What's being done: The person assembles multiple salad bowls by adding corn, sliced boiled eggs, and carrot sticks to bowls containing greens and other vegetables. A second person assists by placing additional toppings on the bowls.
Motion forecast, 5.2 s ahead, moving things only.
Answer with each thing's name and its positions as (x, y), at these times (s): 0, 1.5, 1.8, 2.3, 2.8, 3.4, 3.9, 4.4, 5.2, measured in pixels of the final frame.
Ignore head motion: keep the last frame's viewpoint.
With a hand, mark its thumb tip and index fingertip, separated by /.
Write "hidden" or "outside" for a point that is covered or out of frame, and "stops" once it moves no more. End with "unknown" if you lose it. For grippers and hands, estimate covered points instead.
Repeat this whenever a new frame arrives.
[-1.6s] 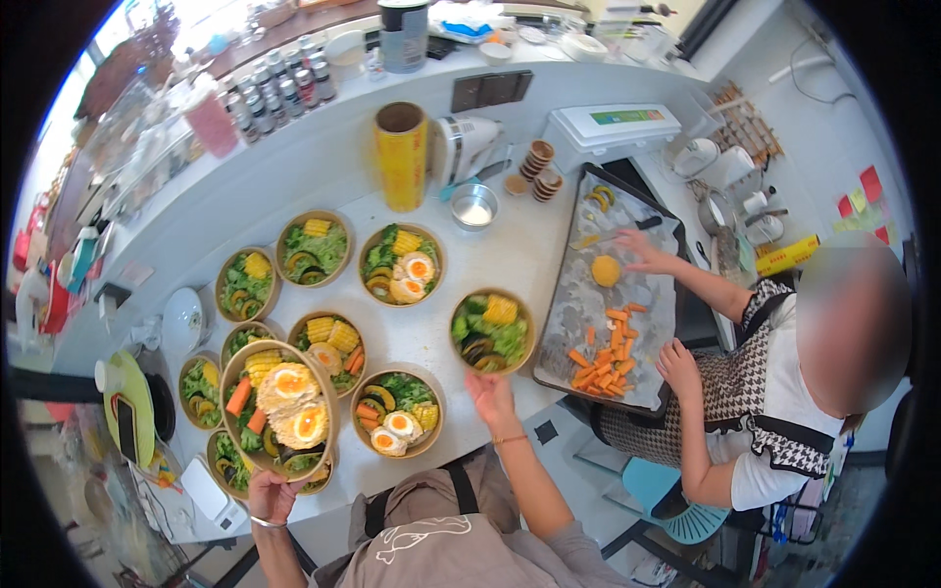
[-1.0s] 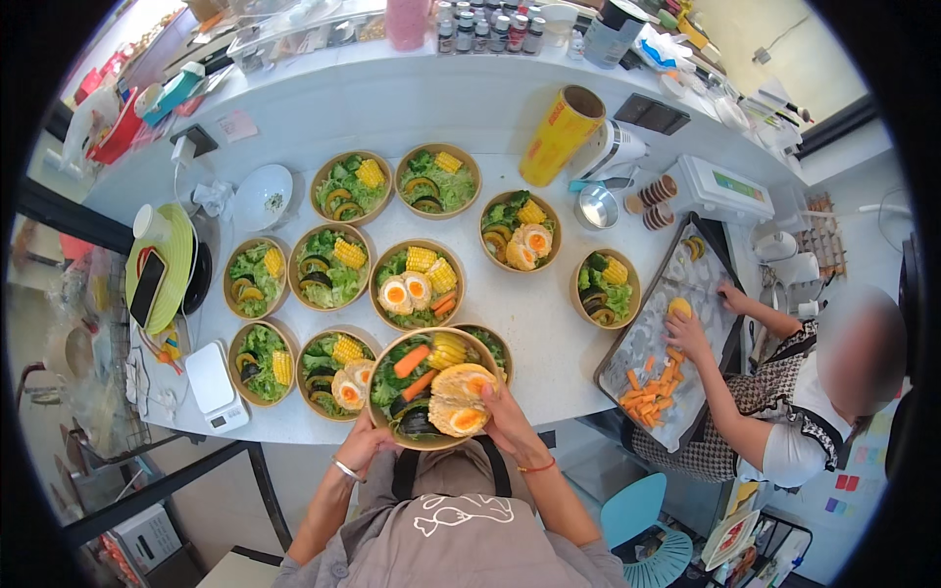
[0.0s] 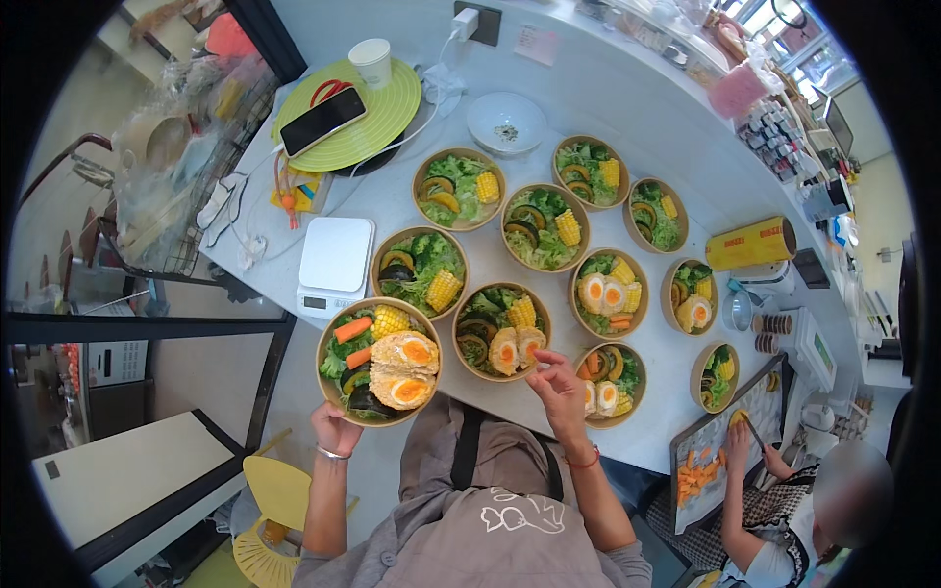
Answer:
salad bowl with large crumbed egg halves and two carrot sticks: (378, 362) (546, 355) (570, 367) (506, 345) (368, 301) (370, 319) (421, 375) (459, 362) (472, 341)
salad bowl with egg halves, squash and corn: (501, 332) (501, 332) (501, 332) (502, 332) (503, 331) (503, 331) (534, 342) (561, 368) (564, 363)
left hand: (338, 411)/(354, 372) (456, 370)/(493, 346) (482, 374)/(516, 356) (412, 377)/(447, 342) (305, 370)/(328, 321) (305, 380)/(330, 334) (364, 390)/(387, 370) (409, 373)/(422, 341) (365, 325)/(353, 312)
right hand: (530, 381)/(534, 382) (628, 423)/(669, 429) (669, 434)/(698, 430) (606, 382)/(579, 371) (560, 353)/(547, 347) (544, 347)/(553, 327) (570, 355)/(582, 335) (599, 368)/(613, 351) (589, 406)/(609, 389)

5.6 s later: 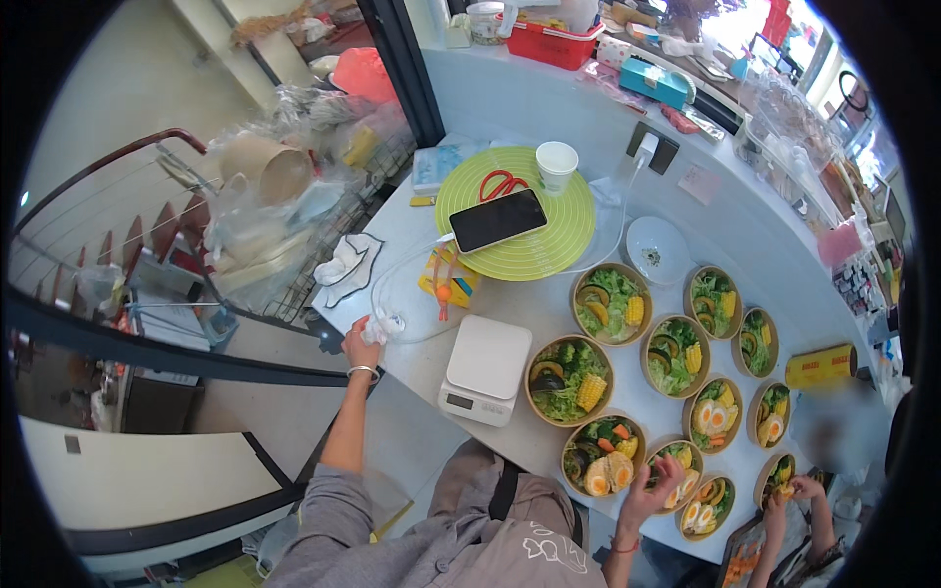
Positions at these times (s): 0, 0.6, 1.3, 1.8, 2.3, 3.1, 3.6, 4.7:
crumpled white tissue: (382, 328) (317, 312) (517, 453) (542, 448) (534, 455) (565, 462) (577, 496) (557, 478)
left hand: (374, 343)/(364, 325) (317, 317)/(317, 317) (492, 433)/(499, 437) (499, 467)/(528, 446) (501, 464)/(524, 435) (519, 464)/(559, 425) outside/(665, 543) (298, 566)/(518, 527)
right hand: (647, 468)/(666, 457) (593, 459)/(619, 445) (509, 452)/(522, 422) (523, 445)/(524, 433) (503, 458)/(501, 457) (563, 459)/(555, 442) (586, 491)/(578, 481) (556, 476)/(553, 463)

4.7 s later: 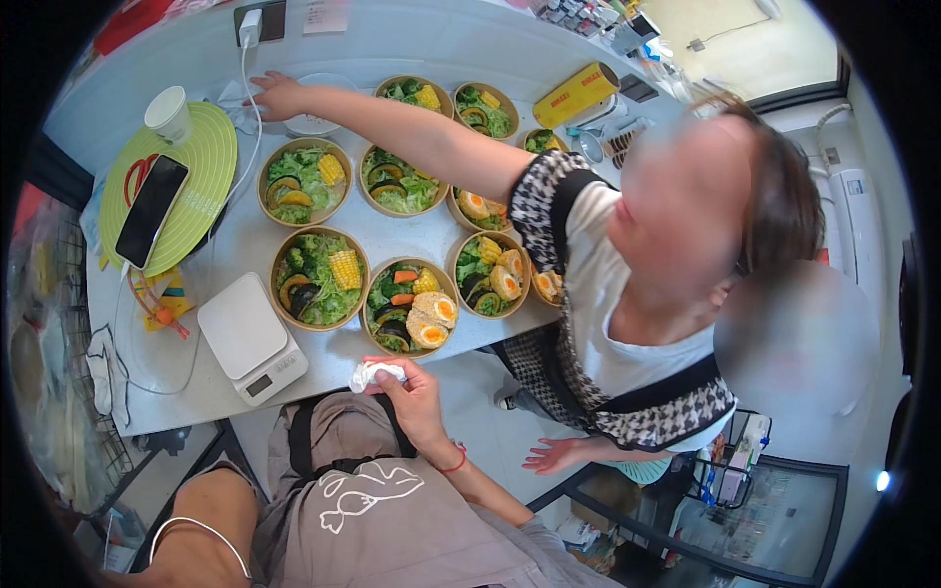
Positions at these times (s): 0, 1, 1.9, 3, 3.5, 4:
crumpled white tissue: (373, 376) (339, 384) (309, 394) (159, 364) (169, 358) (169, 358)
right hand: (381, 370)/(369, 361) (323, 391)/(321, 392) (310, 399)/(305, 393) outside outside (463, 364)/(465, 359)

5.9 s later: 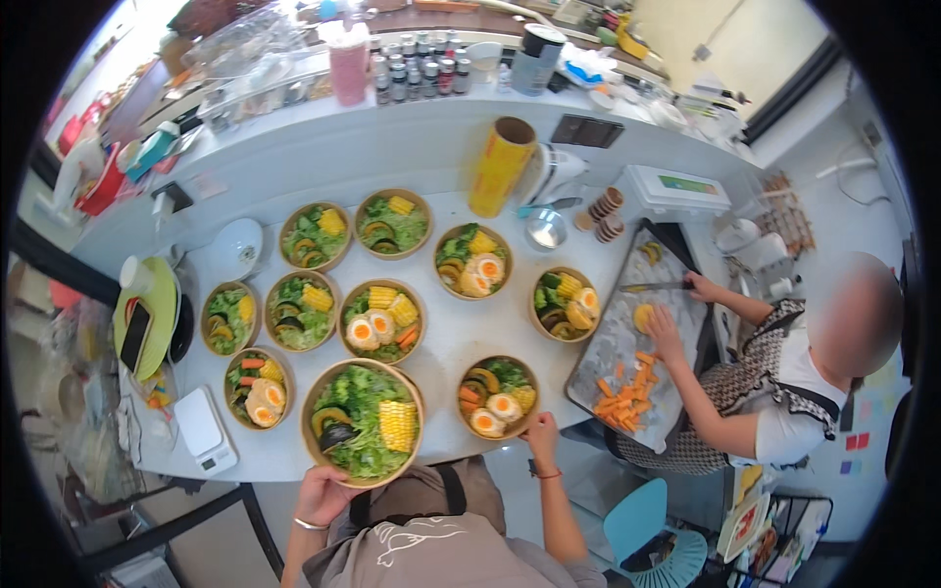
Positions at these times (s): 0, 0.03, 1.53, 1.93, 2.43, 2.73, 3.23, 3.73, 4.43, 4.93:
salad bowl with greens, dark squash and corn: (362, 422) (367, 420) (430, 405) (439, 394) (439, 394) (439, 394) (401, 375) (434, 406) (447, 418) (446, 411)
salad bowl with small egg halves, squash and carrots: (497, 397) (503, 396) (516, 365) stops
salad bowl with lettuce, squash slices and corn: (303, 310) (303, 310) (303, 310) (303, 310) (302, 312) (302, 311) (275, 314) (339, 352) (420, 331) (421, 326)
left hand: (342, 474)/(359, 449) (345, 473)/(362, 448) (414, 439)/(423, 421) (411, 418)/(390, 402) (308, 339)/(312, 345) (303, 342)/(304, 342) (285, 369)/(287, 345) (336, 409)/(345, 385) (408, 367)/(401, 350) (403, 416)/(397, 405)
right hand: (530, 415)/(530, 421) (534, 415)/(534, 421) (534, 417)/(542, 400) (499, 436)/(498, 423) (476, 423)/(476, 419) (475, 419)/(478, 419) (443, 391)/(447, 393) (470, 425)/(474, 427) (489, 433)/(492, 434) (493, 423)/(490, 420)

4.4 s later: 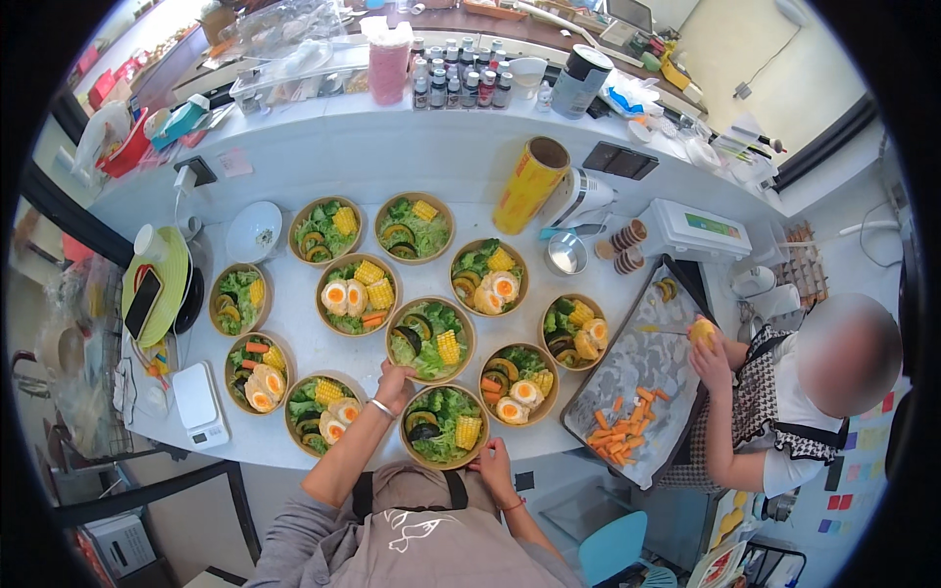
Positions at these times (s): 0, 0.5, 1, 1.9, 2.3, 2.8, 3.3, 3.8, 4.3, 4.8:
salad bowl with egg halves, squash and corn: (324, 412) (324, 412) (324, 412) (324, 412) (324, 412) (324, 412) (324, 412) (319, 407) (285, 320) (285, 320)
salad bowl with greens, dark squash and corn: (443, 426) (443, 420) (444, 421) (430, 423) (430, 423) (430, 423) (430, 423) (430, 423) (430, 423) (412, 425)
salad bowl with lettuce, yellow squash and corn: (238, 298) (238, 298) (238, 298) (238, 298) (238, 298) (238, 298) (249, 300) (232, 303) (220, 356) (258, 379)
left hand: (412, 372)/(408, 353) (399, 418)/(396, 406) (399, 422)/(394, 416) (402, 418)/(396, 389) (341, 434)/(349, 411) (230, 353)/(232, 344) (233, 326)/(239, 324) (211, 335)/(222, 330) (196, 382)/(205, 365) (225, 403)/(233, 387)
right hand: (481, 447)/(484, 448) (486, 438)/(484, 435) (529, 421)/(530, 421) (449, 359)/(450, 354) (428, 390)/(429, 386) (462, 469)/(462, 465) (394, 460)/(401, 443) (353, 439)/(370, 425) (356, 414)/(351, 392) (453, 443)/(460, 431)

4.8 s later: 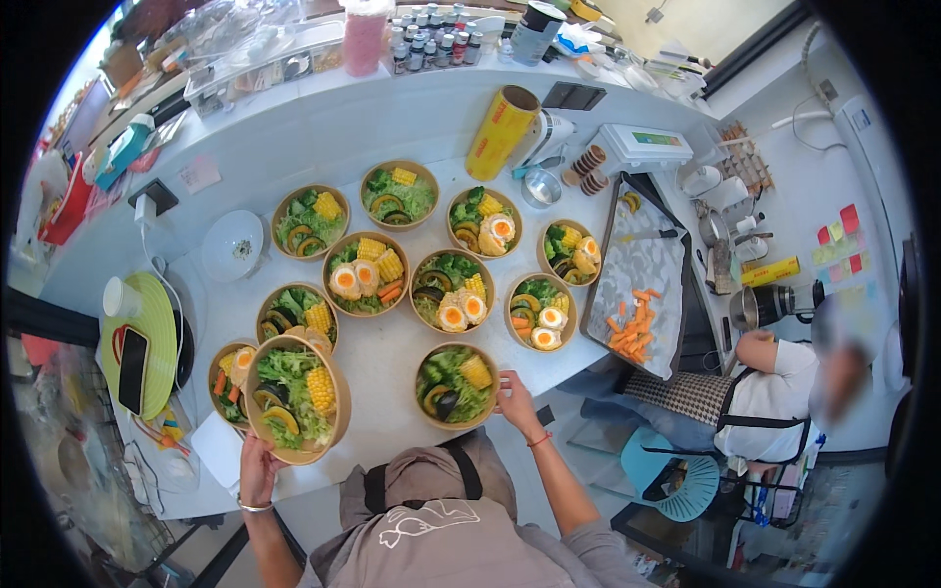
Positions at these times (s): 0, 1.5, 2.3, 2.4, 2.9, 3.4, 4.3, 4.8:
salad bowl with greens, dark squash and corn: (456, 387) (369, 375) stops
salad bowl with lettuce, yellow squash and corn: (296, 398) (473, 374) stops
left hand: (267, 441)/(267, 420) (438, 414)/(436, 408) (403, 411)/(400, 402) (386, 409)/(385, 399) (355, 396)/(354, 386) (370, 416)/(367, 406) (377, 455)/(372, 445) (434, 420)/(427, 414)
right hand: (496, 390)/(497, 377) (522, 384)/(514, 369) (546, 357)/(542, 347) (542, 360)/(540, 347) (541, 397)/(538, 388) (574, 379)/(574, 372) (612, 331)/(618, 319) (610, 336)/(615, 327)

